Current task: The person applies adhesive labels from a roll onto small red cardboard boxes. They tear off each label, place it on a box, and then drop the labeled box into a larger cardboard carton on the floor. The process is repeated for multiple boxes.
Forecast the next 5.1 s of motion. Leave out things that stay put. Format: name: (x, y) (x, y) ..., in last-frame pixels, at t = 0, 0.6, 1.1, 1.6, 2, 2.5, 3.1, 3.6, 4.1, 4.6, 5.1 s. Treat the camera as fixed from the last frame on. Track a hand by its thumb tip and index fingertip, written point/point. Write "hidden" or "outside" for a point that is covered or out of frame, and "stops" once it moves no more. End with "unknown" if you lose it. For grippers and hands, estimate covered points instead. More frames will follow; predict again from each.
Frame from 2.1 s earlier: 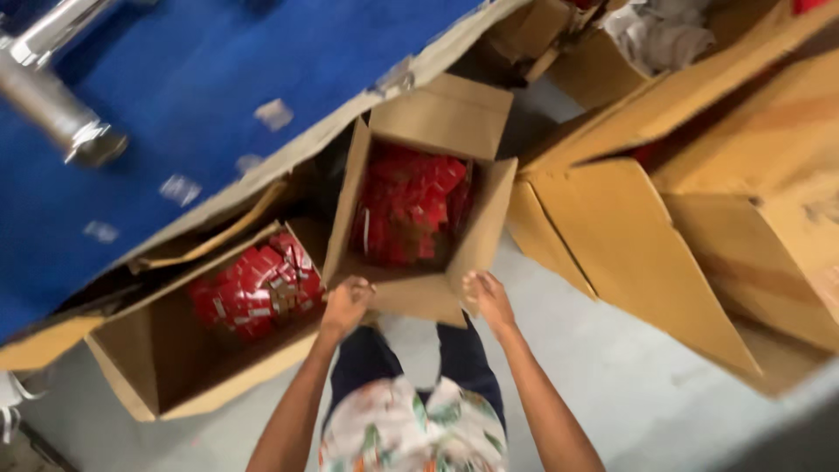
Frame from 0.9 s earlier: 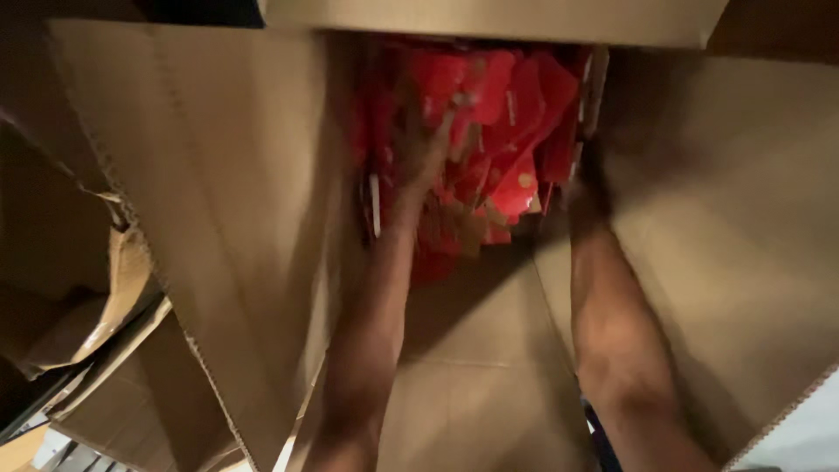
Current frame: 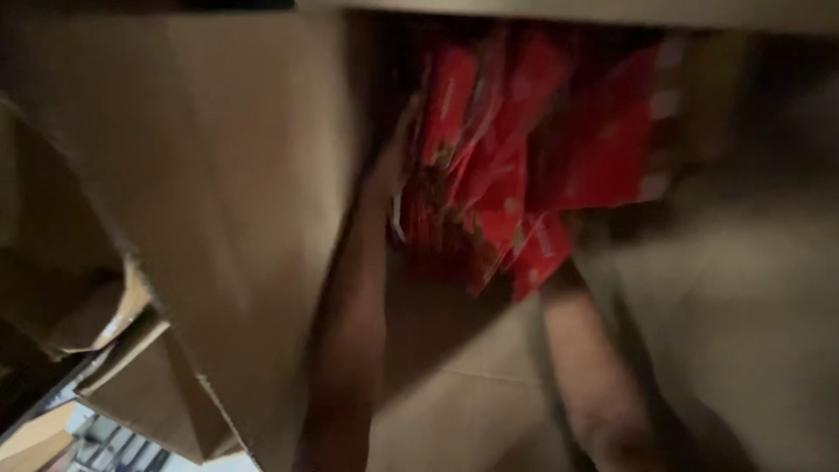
stack of flat red boxes: (518, 151) (598, 266) (652, 461) outside outside outside (336, 458) outside outside (283, 420) (274, 363)
flat red Somany box: hidden hidden hidden hidden outside outside (312, 458) outside outside (201, 405) (165, 287)
left hand: (408, 102)/(428, 94) (525, 203)/(517, 162) (612, 412)/(634, 336) outside/(561, 447) outside outside outside/(163, 459) outside outside outside/(121, 342) (89, 357)/(103, 238)
right hand: (514, 156)/(505, 148) (588, 232)/(577, 221) (696, 395)/(685, 377) (655, 429)/(649, 407) (522, 383)/(529, 359) (441, 460)/(454, 432) outside/(413, 458) outside outside outside/(331, 426) outside

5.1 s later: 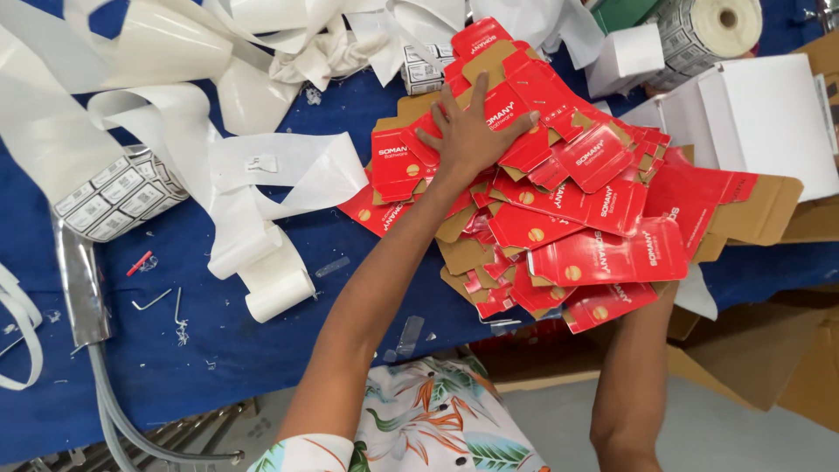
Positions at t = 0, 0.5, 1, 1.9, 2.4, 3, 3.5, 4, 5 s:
stack of flat red boxes: (544, 184) (549, 191) (542, 177) (519, 190) (529, 176) (533, 166) (533, 166) (552, 156) (413, 234)
flat red Somany box: (518, 108) (553, 134) (541, 122) (555, 141) (539, 133) (561, 150) (542, 158) (452, 184) (451, 332)
left hand: (538, 123)/(480, 72) (565, 159)/(533, 94) (551, 157)/(524, 86) (552, 184)/(537, 113) (527, 121)/(501, 73) (534, 148)/(500, 99) (515, 151)/(504, 143) (441, 182)/(437, 170) (418, 204)/(421, 191)
right hand: (662, 228)/(645, 211) (646, 226)/(654, 212) (677, 194)/(657, 181) (701, 168)/(699, 169) (551, 147)/(598, 99) (555, 148)/(590, 119) (577, 140)/(613, 119) (558, 169)/(624, 112) (467, 312)/(472, 273)

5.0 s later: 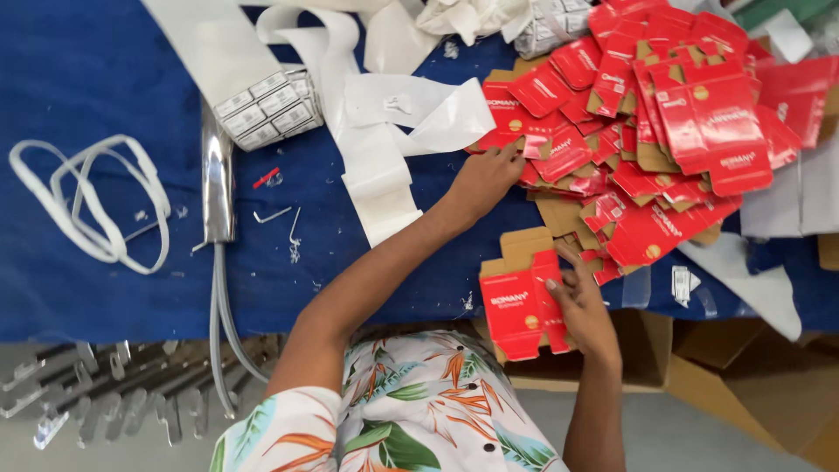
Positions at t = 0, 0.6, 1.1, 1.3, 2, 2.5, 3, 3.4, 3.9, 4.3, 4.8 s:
flat red Somany box: (524, 299) (492, 236) (448, 252) (442, 251) (484, 264) stops
small white label roll with trailing strip: (393, 229) (414, 218) (385, 237) (377, 233) (384, 259) (419, 232) (416, 241) (416, 228) (417, 212) (398, 209) (407, 207)
left hand: (505, 171)/(511, 158) (402, 203)/(392, 193) (373, 234)/(351, 223) (358, 229)/(338, 222) (372, 259)/(355, 241) (380, 183)/(373, 175) (377, 137)/(375, 137) (384, 127)/(383, 132) (394, 111)/(400, 112) (394, 96)/(399, 105) (373, 82)/(379, 92)
right hand: (543, 281)/(551, 245) (514, 228)/(533, 219) (460, 239)/(484, 209) (457, 231)/(470, 211) (451, 138)/(460, 120) (416, 143)/(430, 143) (422, 142)/(434, 123) (404, 168)/(398, 144) (411, 141)/(419, 119) (398, 134)/(397, 120) (505, 70)/(512, 68)

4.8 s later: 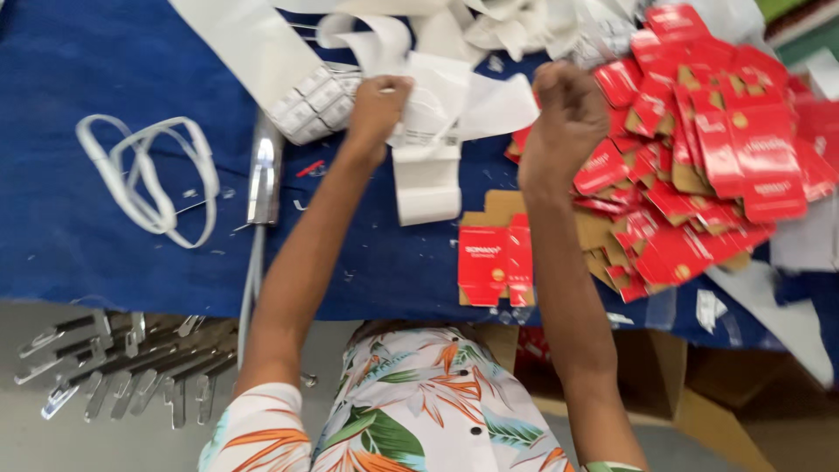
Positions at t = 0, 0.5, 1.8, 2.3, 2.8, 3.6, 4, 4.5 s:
flat red Somany box: (497, 254) (497, 254) (488, 249) (488, 246) (490, 249) (511, 241) stops
large roll of black-bordered QR labels: (317, 105) (317, 105) (317, 105) (317, 105) (317, 105) (317, 105) (343, 94) (326, 99)
long white label: (540, 89) (441, 156) (510, 247) (510, 247) (512, 252) (528, 244) hidden hidden
left hand: (410, 82)/(414, 92) (413, 98)/(416, 107) (486, 257)/(490, 233) (487, 257)/(490, 234) (490, 258)/(493, 234) (339, 131)/(298, 116) (325, 82)/(320, 62) (325, 87)/(309, 65)
right hand: (542, 80)/(548, 78) (454, 158)/(454, 143) (512, 243)/(518, 248) (501, 249)/(534, 233) (510, 252)/(536, 251) (526, 235)/(534, 216) (429, 186)/(435, 166) (333, 115)/(329, 100)

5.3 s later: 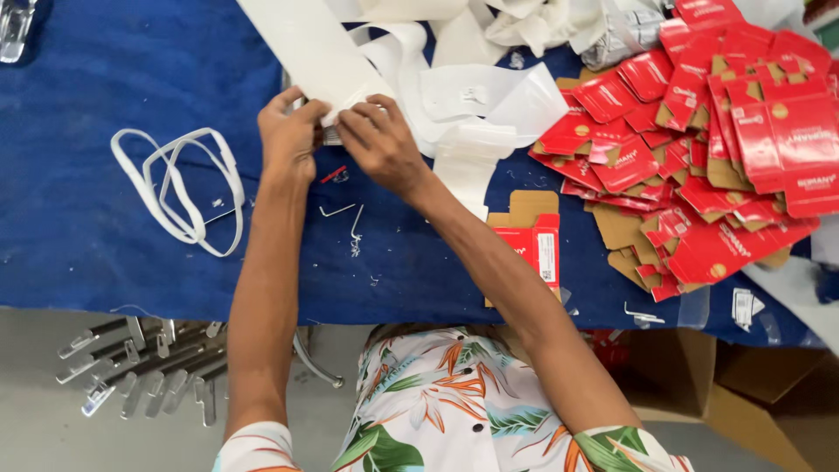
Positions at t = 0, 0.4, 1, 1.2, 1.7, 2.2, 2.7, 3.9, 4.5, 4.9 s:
flat red Somany box: (524, 252) (524, 252) (501, 250) (501, 242) (505, 250) (566, 306) hidden hidden hidden hidden
small white label roll with trailing strip: (459, 203) (459, 203) (459, 203) (459, 203) (459, 203) (459, 203) (459, 203) (426, 179) (439, 129) (441, 142)
large roll of black-bordered QR labels: (338, 115) (329, 92) stops
long white label: (547, 257) (547, 257) (539, 257) (537, 257) (531, 257) (612, 322) hidden hidden hidden hidden
small white QR label: hidden (344, 165) (553, 206) (511, 200) (517, 207) (598, 280) hidden hidden hidden hidden
left hand: (325, 105)/(311, 86) (296, 87)/(257, 68) (543, 259)/(542, 224) (534, 252)/(540, 227) (521, 243)/(537, 221) (590, 286)/(603, 277) (516, 206)/(518, 198) (429, 118)/(412, 97) (444, 22)/(433, 9) (440, 81)/(430, 78)
right hand: (346, 138)/(340, 120) (375, 174)/(374, 163) (555, 203)/(564, 179) (515, 198)/(519, 173) (526, 194)/(525, 172) (572, 336)/(581, 328) (671, 375)/(665, 373) (461, 164)/(470, 146) (482, 52)/(497, 38) (473, 69)/(486, 50)

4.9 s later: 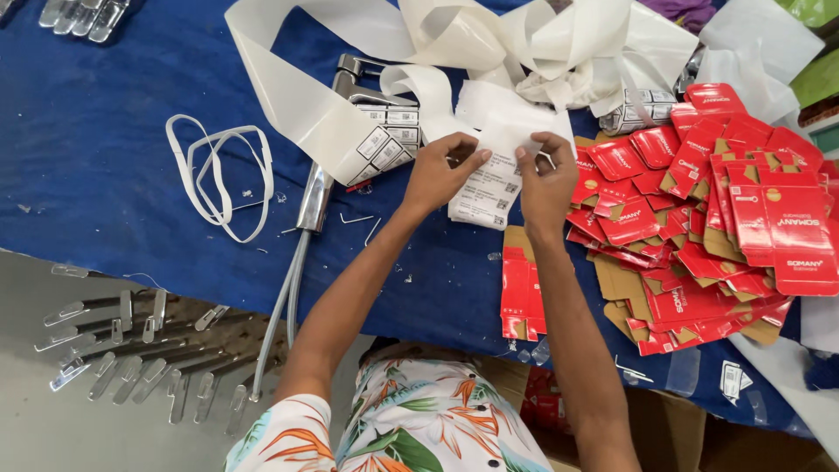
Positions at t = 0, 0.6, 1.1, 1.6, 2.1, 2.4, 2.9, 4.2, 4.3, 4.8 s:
flat red Somany box: (531, 288) (531, 288) (531, 288) (531, 288) (532, 282) (522, 267) (422, 315) (422, 315) (422, 315) (516, 246)
large roll of black-bordered QR labels: (383, 142) (383, 142) (383, 142) (383, 142) (383, 142) (383, 142) (375, 141) (414, 162) (406, 168) (352, 110)
long white label: hidden (474, 166) (479, 177) (532, 290) (511, 291) (513, 278) hidden hidden (499, 317) hidden
small white QR label: hidden hidden hidden hidden hidden hidden (376, 134) (413, 220) (478, 254) (557, 250)
left hand: (488, 155)/(477, 150) (474, 140)/(467, 172) (475, 129)/(474, 154) (493, 228)/(497, 208) (501, 259)/(512, 244) (454, 225)/(453, 215) (356, 165)/(316, 151) (369, 137)/(338, 117) (377, 157)/(345, 137) (512, 273)/(500, 230)
right hand: (519, 149)/(533, 135) (478, 174)/(484, 155) (484, 179)/(489, 174) (538, 272)/(551, 264) (515, 276)/(540, 265) (505, 305)/(531, 250) (377, 140)/(401, 124) (424, 219)/(424, 212) (488, 241)/(502, 214) (559, 247)/(567, 236)

